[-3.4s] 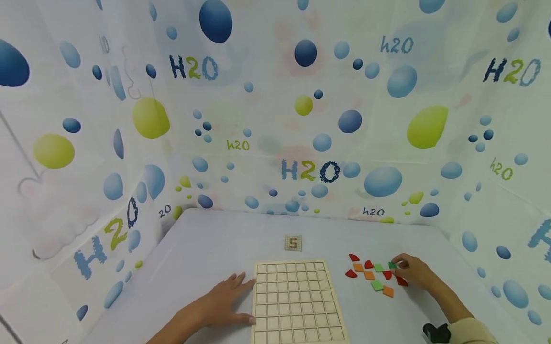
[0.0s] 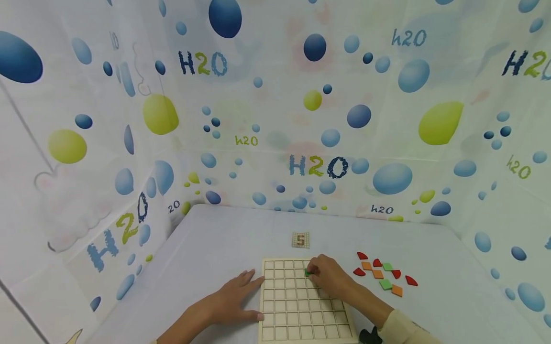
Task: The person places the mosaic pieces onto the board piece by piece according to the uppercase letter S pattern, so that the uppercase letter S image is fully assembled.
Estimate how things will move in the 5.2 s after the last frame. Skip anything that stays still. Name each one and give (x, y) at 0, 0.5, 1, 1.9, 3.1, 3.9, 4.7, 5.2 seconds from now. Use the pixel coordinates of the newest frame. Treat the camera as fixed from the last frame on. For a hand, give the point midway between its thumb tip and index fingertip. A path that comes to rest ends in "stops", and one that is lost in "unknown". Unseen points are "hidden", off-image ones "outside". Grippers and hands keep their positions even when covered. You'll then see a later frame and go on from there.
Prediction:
orange square tile: (367, 266) (367, 266) (367, 266) (366, 267) (363, 261) (311, 268) (298, 274) (299, 273)
right hand: (302, 277) (327, 266) (362, 262) (358, 267) (354, 261) (302, 268) (290, 277) (294, 271)

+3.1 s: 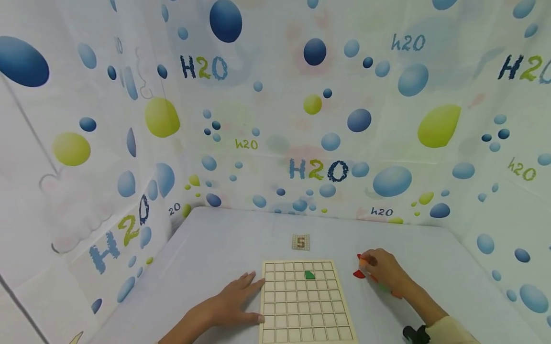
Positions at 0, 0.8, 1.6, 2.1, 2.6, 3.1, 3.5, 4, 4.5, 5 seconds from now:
orange square tile: (363, 263) (311, 270) (299, 276) stops
red quarter-circle tile: (360, 256) (360, 256) (360, 256) (360, 256) (360, 257) (361, 258) (359, 258) (358, 258) (356, 258) (337, 257)
right hand: (354, 263) (302, 270) (291, 279) (295, 273) (338, 256) (353, 262) (351, 262) (351, 260) (349, 260) (330, 258)

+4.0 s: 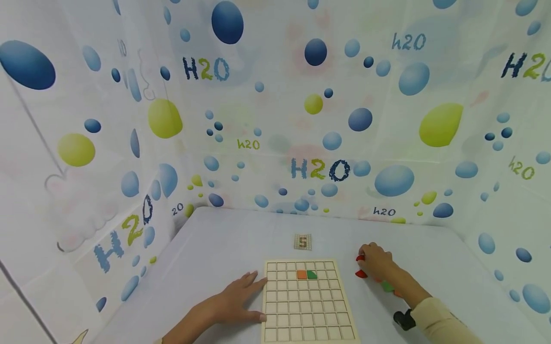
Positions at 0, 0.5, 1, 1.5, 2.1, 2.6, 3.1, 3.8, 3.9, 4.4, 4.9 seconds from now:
red quarter-circle tile: (360, 258) (358, 258) (339, 256) (311, 262) (292, 273) stops
right hand: (353, 260) (351, 260) (332, 258) (304, 265) (286, 276) (284, 278) (285, 279) (312, 266) (322, 263) (374, 255) (379, 268)

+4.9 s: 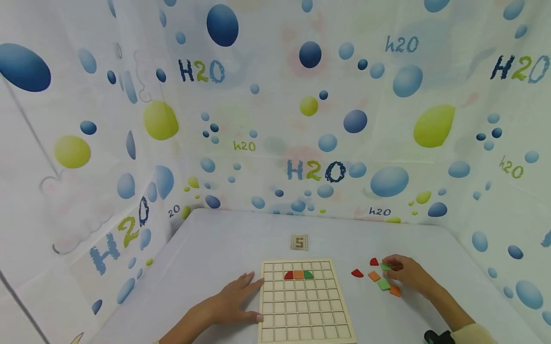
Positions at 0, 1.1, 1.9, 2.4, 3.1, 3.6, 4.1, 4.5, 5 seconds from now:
light green square tile: (386, 267) (385, 267) (374, 264) (330, 271) hidden hidden hidden hidden (289, 284)
right hand: (375, 267) (376, 266) (363, 265) (320, 273) (281, 283) (280, 288) (280, 289) (281, 290) (298, 279)

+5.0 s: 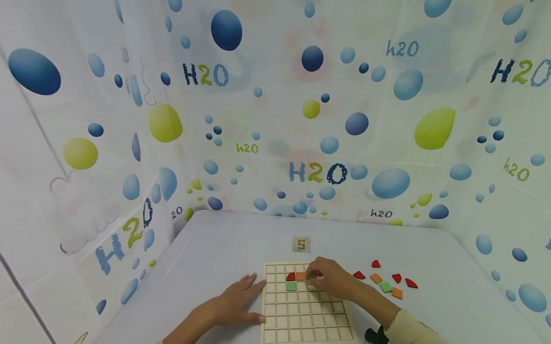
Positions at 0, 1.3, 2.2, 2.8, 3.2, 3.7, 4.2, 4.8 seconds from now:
red quarter-circle tile: (359, 275) (356, 274) (355, 275) (341, 272) (310, 282) (289, 294) stops
right hand: (300, 280) (348, 277) (348, 278) (332, 275) (301, 286) (281, 300) stops

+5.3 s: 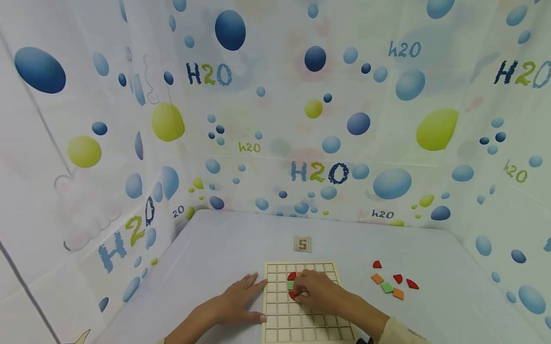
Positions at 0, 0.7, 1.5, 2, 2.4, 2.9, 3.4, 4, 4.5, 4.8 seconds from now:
orange square tile: hidden hidden (374, 278) (372, 278) (371, 278) (355, 275) (326, 284) (304, 296) stops
right hand: (288, 299) (339, 271) (365, 279) (362, 279) (362, 278) (347, 276) (316, 282) (295, 296) stops

